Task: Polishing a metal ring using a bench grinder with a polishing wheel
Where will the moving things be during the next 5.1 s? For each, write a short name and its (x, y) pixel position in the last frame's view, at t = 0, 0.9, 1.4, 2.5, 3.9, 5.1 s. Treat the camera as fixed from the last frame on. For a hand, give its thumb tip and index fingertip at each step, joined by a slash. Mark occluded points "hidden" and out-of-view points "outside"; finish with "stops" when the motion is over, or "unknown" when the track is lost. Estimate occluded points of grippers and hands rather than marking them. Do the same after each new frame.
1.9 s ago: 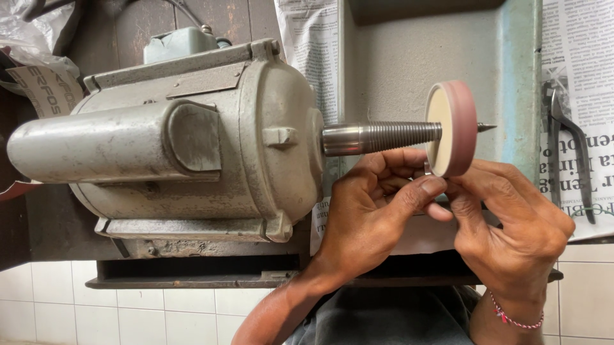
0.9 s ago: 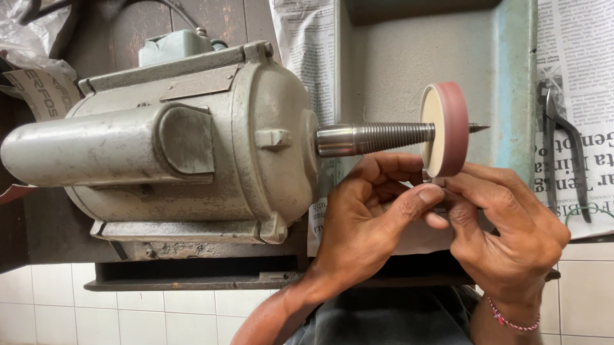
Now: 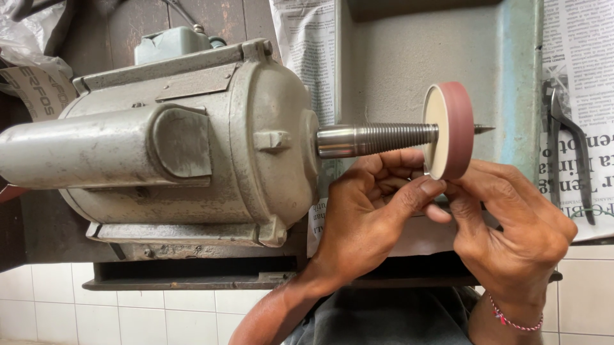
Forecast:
silver metal ring: (428, 171) (439, 187) (436, 179) (436, 180) stops
left hand: (439, 183)/(436, 162) (439, 202)/(426, 176) (441, 189)/(430, 163) (440, 188)/(430, 167) (438, 191)/(427, 163) (437, 197)/(425, 170)
right hand: (461, 171)/(447, 179) (461, 185)/(449, 188) (463, 173)/(449, 178) (464, 176)/(451, 180) (463, 178)/(450, 179) (451, 185)/(444, 186)

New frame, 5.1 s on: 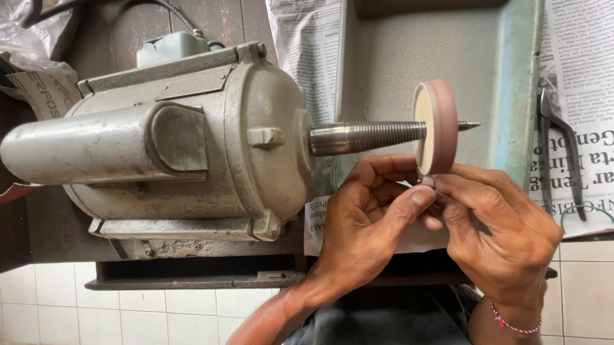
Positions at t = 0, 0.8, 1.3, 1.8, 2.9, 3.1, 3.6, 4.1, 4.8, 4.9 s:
silver metal ring: (426, 179) (421, 172) (428, 178) (432, 211) (422, 220) (421, 223) (426, 223) (431, 209) (424, 187) (423, 183)
left hand: (427, 191)/(417, 166) (430, 182)/(418, 160) (426, 185)/(421, 164) (436, 232)/(427, 200) (409, 228)/(417, 196) (406, 225)/(416, 200) (431, 246)/(430, 204) (436, 229)/(437, 194) (424, 206)/(423, 177) (423, 201)/(424, 174)
right hand: (441, 180)/(435, 181) (454, 171)/(437, 174) (449, 175)/(438, 171) (452, 220)/(442, 215) (434, 230)/(444, 214) (428, 235)/(443, 226) (435, 234)/(446, 228) (449, 218)/(447, 211) (443, 198)/(437, 191) (442, 187)/(435, 187)

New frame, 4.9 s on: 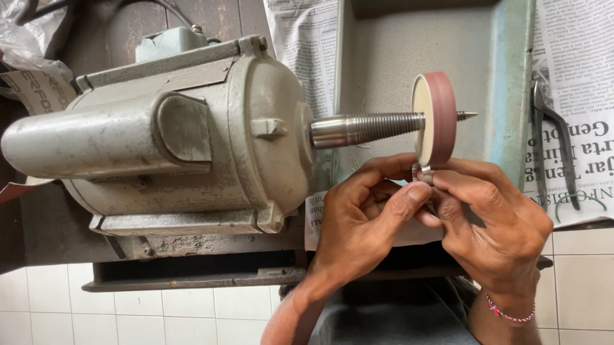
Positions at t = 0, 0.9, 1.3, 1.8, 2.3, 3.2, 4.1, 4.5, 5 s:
silver metal ring: (422, 173) (414, 158) (414, 156) (420, 171) (424, 167) (420, 166) (419, 164) (414, 156) (424, 174)
left hand: (423, 190)/(423, 165) (421, 173)/(421, 149) (419, 170)/(422, 152) (419, 186)/(415, 155) (421, 176)/(418, 151) (418, 178)/(415, 152) (418, 172)/(422, 148) (416, 167)/(416, 146) (422, 188)/(416, 163)
right hand: (441, 178)/(434, 177) (451, 163)/(432, 164) (450, 163)/(433, 163) (443, 173)/(433, 172) (447, 164)/(435, 163) (445, 165)/(434, 169) (447, 163)/(435, 164) (444, 158)/(432, 161) (443, 178)/(435, 174)

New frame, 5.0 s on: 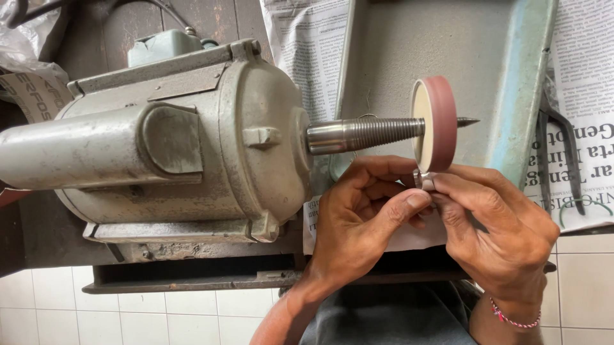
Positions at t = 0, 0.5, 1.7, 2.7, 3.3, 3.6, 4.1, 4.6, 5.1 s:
silver metal ring: (424, 180) (425, 178) (421, 172) (421, 174) (415, 166) (414, 164) (420, 193) (425, 186) (425, 176)
left hand: (422, 196)/(416, 169) (422, 190)/(417, 164) (418, 183)/(414, 160) (419, 187)/(412, 164) (416, 178)/(415, 153) (417, 176)/(414, 154) (420, 213)/(411, 184) (422, 204)/(420, 176) (426, 185)/(421, 166)
right hand: (444, 184)/(436, 180) (444, 177)/(434, 176) (450, 172)/(437, 176) (454, 178)/(436, 180) (451, 169)/(433, 173) (449, 170)/(433, 172) (439, 197)/(435, 193) (439, 191)/(434, 189) (460, 173)/(440, 176)

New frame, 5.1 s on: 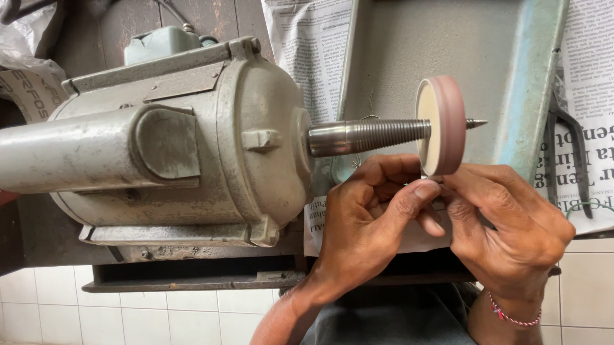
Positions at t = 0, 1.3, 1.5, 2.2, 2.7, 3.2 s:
silver metal ring: (430, 176) (436, 193) (438, 193) (430, 177) (425, 173) (422, 170)
left hand: (431, 186)/(425, 166) (438, 214)/(429, 183) (435, 211)/(427, 182) (433, 188)/(431, 165) (431, 181)/(433, 165) (430, 177)/(433, 164)
right hand: (465, 174)/(444, 176) (459, 201)/(447, 196) (456, 199)/(447, 197) (465, 174)/(444, 178) (455, 168)/(442, 174) (455, 164)/(443, 170)

